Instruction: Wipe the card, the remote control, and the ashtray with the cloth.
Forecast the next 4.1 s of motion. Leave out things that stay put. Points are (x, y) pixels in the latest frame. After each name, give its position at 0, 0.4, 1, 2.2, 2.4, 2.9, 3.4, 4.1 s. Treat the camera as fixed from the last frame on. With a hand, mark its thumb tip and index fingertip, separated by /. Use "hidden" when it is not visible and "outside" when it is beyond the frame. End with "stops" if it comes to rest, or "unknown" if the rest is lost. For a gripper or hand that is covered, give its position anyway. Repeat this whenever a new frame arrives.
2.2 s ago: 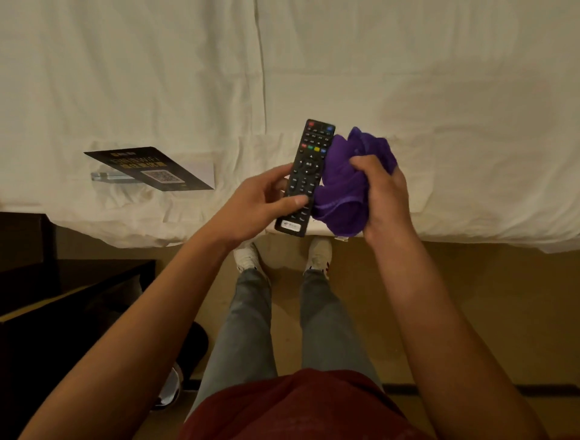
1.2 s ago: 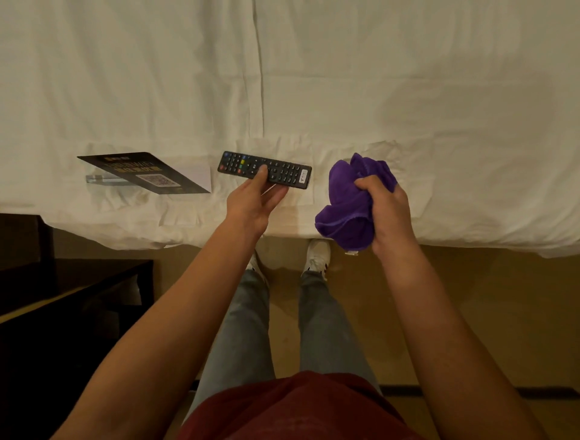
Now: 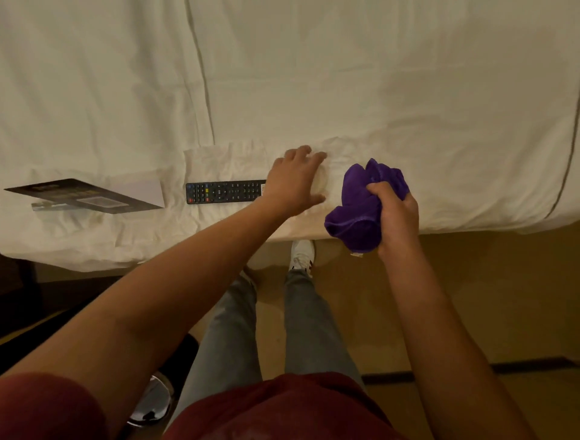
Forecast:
purple cloth: (362, 206) (379, 204) (309, 204) (343, 185) (354, 182) (328, 214) (306, 204) (336, 168)
round white ashtray: (319, 180) (316, 177) (295, 136) (283, 176) (295, 195) (293, 153) (272, 138) (284, 200)
left hand: (323, 197)/(321, 153) (325, 192)/(318, 150) (278, 115)/(307, 121) (244, 125)/(273, 121) (278, 149)/(302, 151) (280, 151)/(271, 123) (282, 158)/(267, 146) (290, 175)/(284, 158)
right hand: (365, 184)/(377, 174) (384, 183)/(389, 172) (303, 181)/(319, 158) (345, 157)/(345, 147) (348, 153)/(339, 145) (336, 187)/(333, 176) (304, 194)/(303, 174) (317, 172)/(314, 137)

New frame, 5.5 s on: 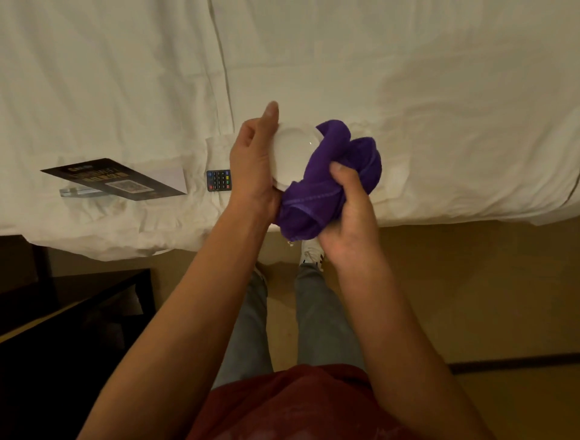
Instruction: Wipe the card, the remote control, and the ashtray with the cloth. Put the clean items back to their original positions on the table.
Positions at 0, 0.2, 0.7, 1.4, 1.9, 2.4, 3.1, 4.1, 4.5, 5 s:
purple cloth: (326, 180) (340, 162) (326, 188) (384, 200) (327, 170) (31, 254) outside outside outside outside
round white ashtray: (296, 156) (298, 153) (303, 147) (324, 171) stops
left hand: (274, 112)/(275, 134) (296, 129)/(309, 140) (296, 133)/(308, 149) (319, 163)/(314, 152) (283, 139)/(313, 162) outside/(12, 255) outside outside outside outside
right hand: (324, 169)/(324, 158) (311, 166)/(345, 139) (304, 195)/(317, 162) (373, 190)/(388, 171) (310, 155)/(328, 128) outside outside outside outside outside

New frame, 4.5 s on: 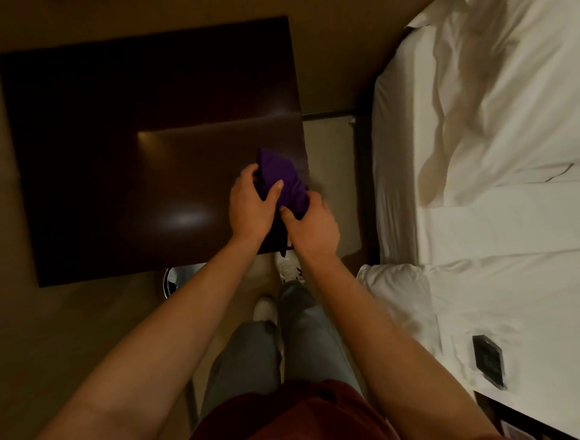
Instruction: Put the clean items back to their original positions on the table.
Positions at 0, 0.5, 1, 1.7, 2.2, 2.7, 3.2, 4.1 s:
purple cloth: (280, 189) (280, 207) stops
black WiFi QR code stand card: (512, 422) (512, 422) (512, 422) outside outside (486, 293) (226, 99) (60, 14)
small clear acrylic sign with black label: (489, 360) (489, 360) (489, 360) (491, 372) (517, 374) (368, 238) (142, 114) (37, 59)
left hand: (281, 181)/(258, 166) (350, 224)/(342, 192) (509, 390)/(519, 364) (500, 378)/(503, 369) (536, 389)/(540, 372) (371, 253)/(379, 236) (113, 119)/(125, 100) (6, 50)/(10, 36)
right hand: (282, 206)/(303, 195) (366, 254)/(391, 238) outside outside outside (539, 348)/(528, 334) (256, 110)/(243, 116) outside/(79, 0)

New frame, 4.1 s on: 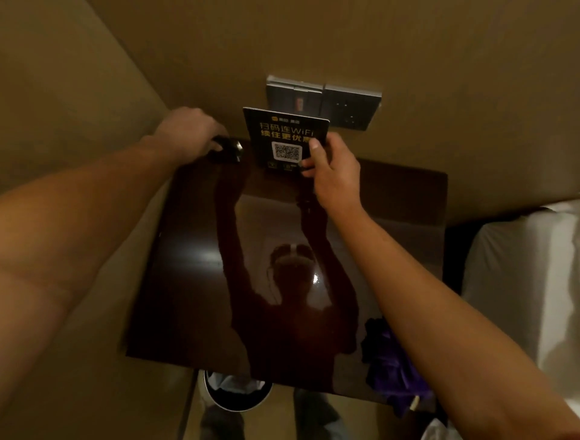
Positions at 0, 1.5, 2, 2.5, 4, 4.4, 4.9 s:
black WiFi QR code stand card: (285, 141) (274, 137) stops
small clear acrylic sign with black label: (227, 150) (208, 141) stops
left hand: (219, 147)/(225, 135) (278, 179)/(275, 157) (457, 342)/(453, 316) outside outside outside outside
right hand: (316, 143)/(312, 139) (374, 196)/(388, 170) (523, 381)/(534, 358) outside outside outside outside

